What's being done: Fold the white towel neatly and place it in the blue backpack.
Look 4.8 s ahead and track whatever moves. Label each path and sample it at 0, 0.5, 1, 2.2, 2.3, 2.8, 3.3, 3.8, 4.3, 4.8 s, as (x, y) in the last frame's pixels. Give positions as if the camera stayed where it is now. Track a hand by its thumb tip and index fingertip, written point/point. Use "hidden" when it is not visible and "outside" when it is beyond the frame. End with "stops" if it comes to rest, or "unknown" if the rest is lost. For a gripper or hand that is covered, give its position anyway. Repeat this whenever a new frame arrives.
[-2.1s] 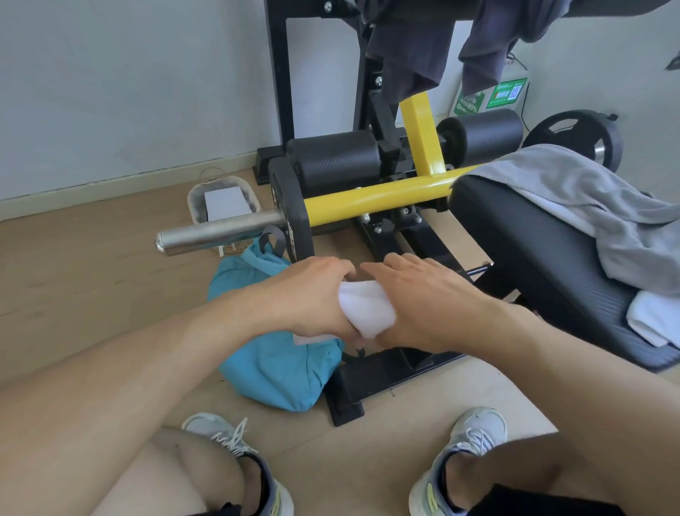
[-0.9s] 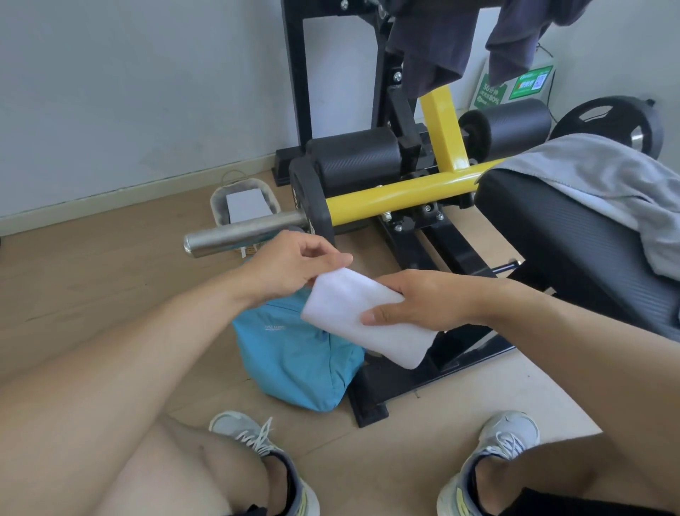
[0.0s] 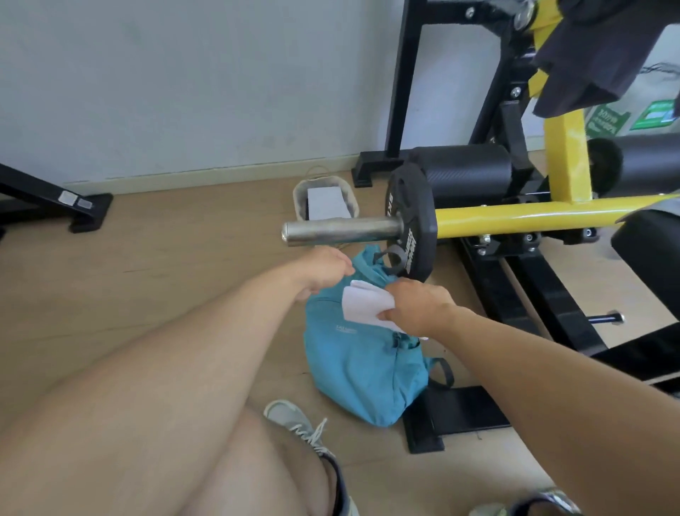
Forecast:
white towel: (374, 307) (376, 382) (517, 297) (476, 361) (476, 358) (434, 327) (429, 346) (419, 371) (419, 354) (441, 383)
blue backpack: (363, 343) (354, 365) (367, 327) (421, 366) (426, 357) (396, 336) (395, 358) (388, 364) (389, 357) (384, 366)
left hand: (349, 269)/(353, 266) (335, 298)/(334, 312) (325, 238)/(334, 250) (381, 258)/(398, 257) (380, 249)/(397, 246) (387, 258)/(389, 261) (418, 302)/(409, 309) (370, 316)/(362, 317) (377, 306)/(372, 309) (373, 309)/(367, 306)
right hand: (379, 313)/(388, 300) (412, 343)/(401, 334) (461, 285)/(472, 287) (417, 341)/(420, 359) (417, 342)/(427, 350) (388, 314)/(399, 322) (382, 345)/(384, 350) (388, 376)/(401, 377) (375, 384)/(392, 349) (451, 385)/(458, 391)

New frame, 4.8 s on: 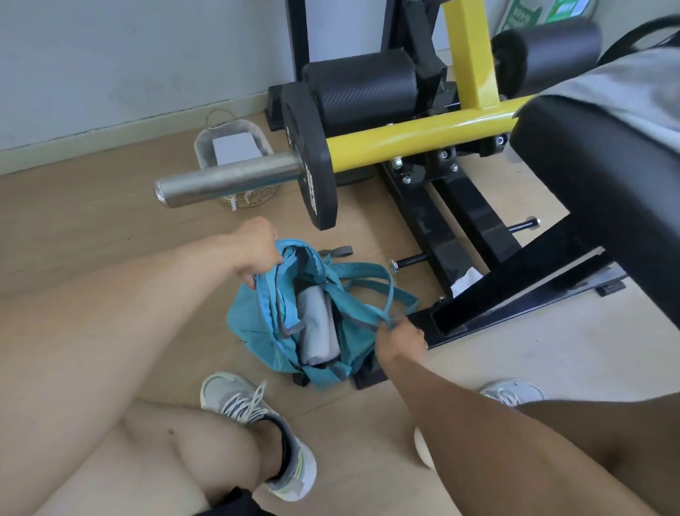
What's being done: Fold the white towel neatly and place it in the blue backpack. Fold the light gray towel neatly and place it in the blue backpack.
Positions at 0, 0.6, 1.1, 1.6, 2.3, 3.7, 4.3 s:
white towel: (317, 325) (317, 325) (329, 309) (334, 306) (331, 320) (339, 336) (339, 336)
blue backpack: (310, 316) (336, 321) (342, 312) (339, 313) (339, 317) (334, 335) (334, 335)
left hand: (280, 261)/(276, 258) (324, 263)/(320, 265) (294, 253)/(296, 241) (304, 256)/(306, 237) (276, 263)/(289, 250) (495, 256)/(484, 246) (498, 216)/(513, 161)
right hand: (383, 319)/(391, 324) (420, 291)/(420, 268) (322, 345)/(346, 320) (326, 339)/(338, 335) (334, 336)/(342, 305) outside/(671, 78) outside

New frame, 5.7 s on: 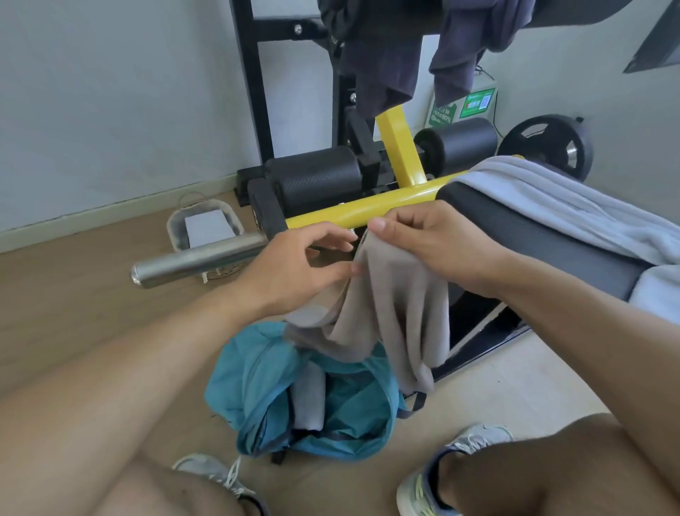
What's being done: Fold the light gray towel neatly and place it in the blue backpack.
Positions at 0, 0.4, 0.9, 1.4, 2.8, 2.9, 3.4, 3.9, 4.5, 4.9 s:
light gray towel: (382, 309) (385, 297) (401, 299) (364, 275) (374, 233) (367, 255) (346, 302) (329, 305) (334, 298) (354, 318)
left hand: (362, 267)/(359, 246) (353, 301)/(382, 294) (372, 302)/(373, 312) (329, 252)/(339, 256) (342, 237)/(343, 263) (345, 222)/(354, 248) (344, 238)/(341, 213) (330, 249)/(333, 230) (324, 232)/(336, 233) (340, 228)/(348, 252)
right hand: (366, 221)/(389, 256) (421, 172)/(403, 197) (402, 183)/(383, 194) (364, 261)/(375, 261) (414, 168)/(418, 177) (378, 198)/(388, 188) (363, 229)/(355, 171) (340, 284)/(309, 264) (340, 233)/(345, 242) (339, 227)/(346, 236)

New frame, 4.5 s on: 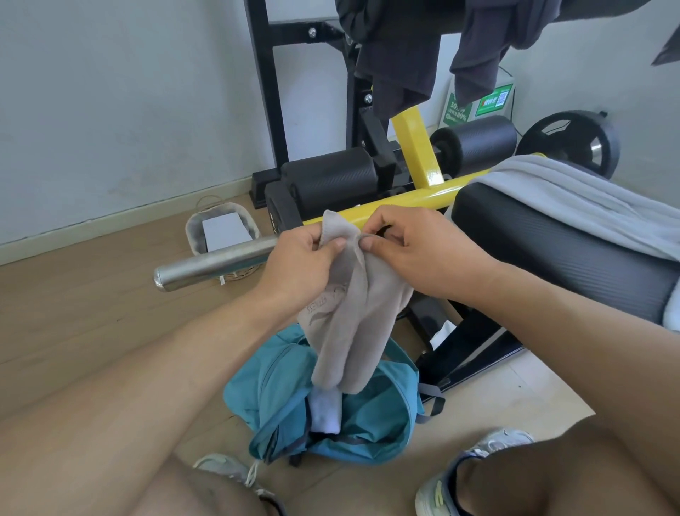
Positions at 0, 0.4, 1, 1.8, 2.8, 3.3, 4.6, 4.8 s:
light gray towel: (353, 301) (373, 322) (365, 311) (363, 316) (328, 302) (364, 296) (381, 274) (374, 280)
left hand: (343, 236)/(356, 236) (361, 233)/(369, 256) (349, 239)/(361, 243) (349, 243)/(357, 248) (243, 217)/(248, 210) (260, 209)/(272, 204) (287, 223)/(282, 234) (296, 221)/(292, 236)
right hand: (361, 237)/(365, 246) (360, 231)/(367, 240) (358, 233)/(364, 238) (353, 249)/(363, 250) (376, 304)/(386, 294) (433, 289)/(441, 281) (451, 206)/(466, 201) (434, 223)/(434, 216)

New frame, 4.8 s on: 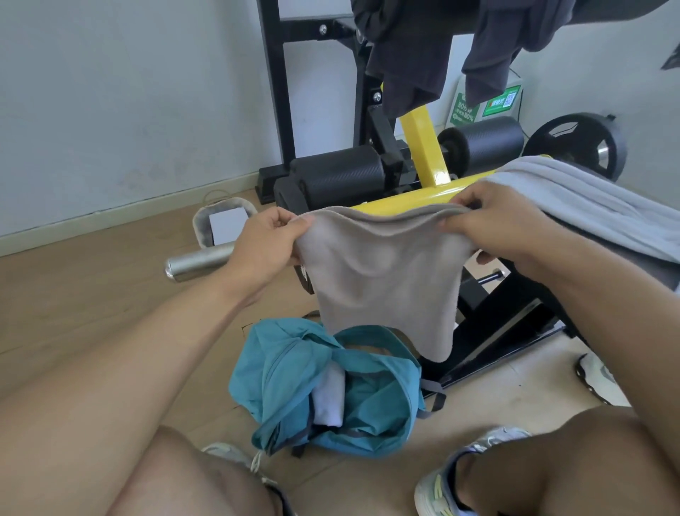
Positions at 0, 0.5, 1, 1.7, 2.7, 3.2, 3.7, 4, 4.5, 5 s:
light gray towel: (382, 273) (354, 289) (360, 291) (377, 274) (361, 287) (348, 292) (336, 273) (340, 284) (356, 291) (389, 303)
left hand: (308, 214)/(304, 229) (314, 198)/(311, 214) (303, 201)/(300, 218) (356, 214)/(361, 220) (342, 229)/(329, 223) (326, 221)/(317, 216) (336, 221)/(327, 216) (342, 223)/(332, 218) (362, 235)/(357, 230) (366, 211)/(358, 231)
right hand: (442, 219)/(443, 212) (421, 224)/(388, 230) (419, 234)/(380, 210) (370, 218)/(384, 231) (399, 249)/(426, 250) (398, 252)/(411, 240) (383, 251)/(384, 260) (393, 268)/(387, 265) (365, 253)/(366, 220) (364, 252)/(383, 248)

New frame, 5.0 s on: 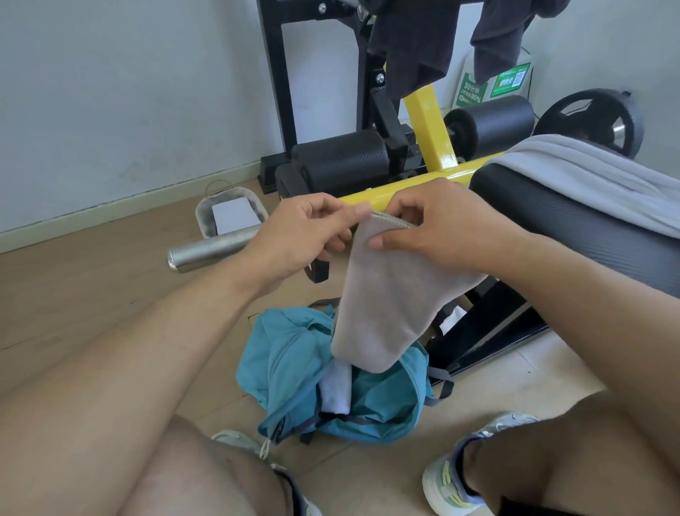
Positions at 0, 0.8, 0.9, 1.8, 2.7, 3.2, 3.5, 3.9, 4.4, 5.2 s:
light gray towel: (393, 293) (387, 285) (386, 284) (380, 264) (341, 303) (382, 296) (374, 298) (362, 286) (350, 304) (346, 276)
left hand: (367, 198)/(359, 219) (337, 309)/(333, 323) (331, 308)/(332, 312) (263, 282)/(286, 292) (372, 261)/(343, 251) (367, 215)/(379, 231) (370, 218)/(377, 235) (377, 205)/(374, 233) (381, 251)/(355, 241) (346, 189)/(340, 199)
right hand: (366, 241)/(386, 235) (355, 248)/(373, 237) (357, 253)/(374, 242) (403, 219)/(402, 216) (380, 264)/(377, 245) (366, 231)/(375, 218) (374, 237)/(380, 230) (379, 222)/(384, 223) (363, 228)/(360, 226) (357, 242)/(374, 265)

